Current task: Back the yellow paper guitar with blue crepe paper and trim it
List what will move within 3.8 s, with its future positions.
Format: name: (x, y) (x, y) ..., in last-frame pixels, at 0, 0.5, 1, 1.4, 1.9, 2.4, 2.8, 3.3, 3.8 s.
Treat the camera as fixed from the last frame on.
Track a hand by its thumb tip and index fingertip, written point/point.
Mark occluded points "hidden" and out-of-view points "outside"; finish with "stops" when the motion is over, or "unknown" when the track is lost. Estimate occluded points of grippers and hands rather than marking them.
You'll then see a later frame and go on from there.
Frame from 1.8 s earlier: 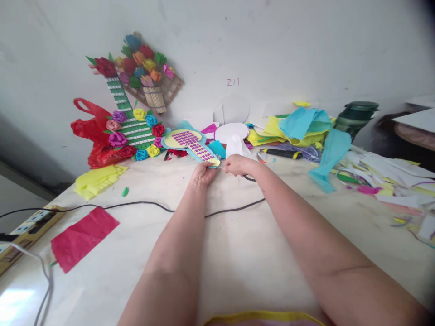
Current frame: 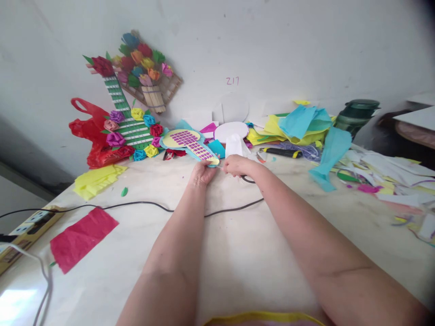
left hand: (212, 164)/(212, 151) (212, 162)/(213, 151) (215, 164)/(214, 150) (214, 165)/(213, 150) (215, 165)/(215, 150) (217, 163)/(219, 152) (219, 158)/(223, 163) (221, 163)/(222, 164) (223, 161)/(222, 165)
right hand: (222, 171)/(226, 175) (218, 169)/(223, 174) (217, 169)/(220, 167) (219, 168)/(223, 172) (218, 161)/(224, 168) (215, 161)/(221, 164) (220, 160)/(225, 162) (221, 156)/(224, 162) (223, 157)/(225, 161)

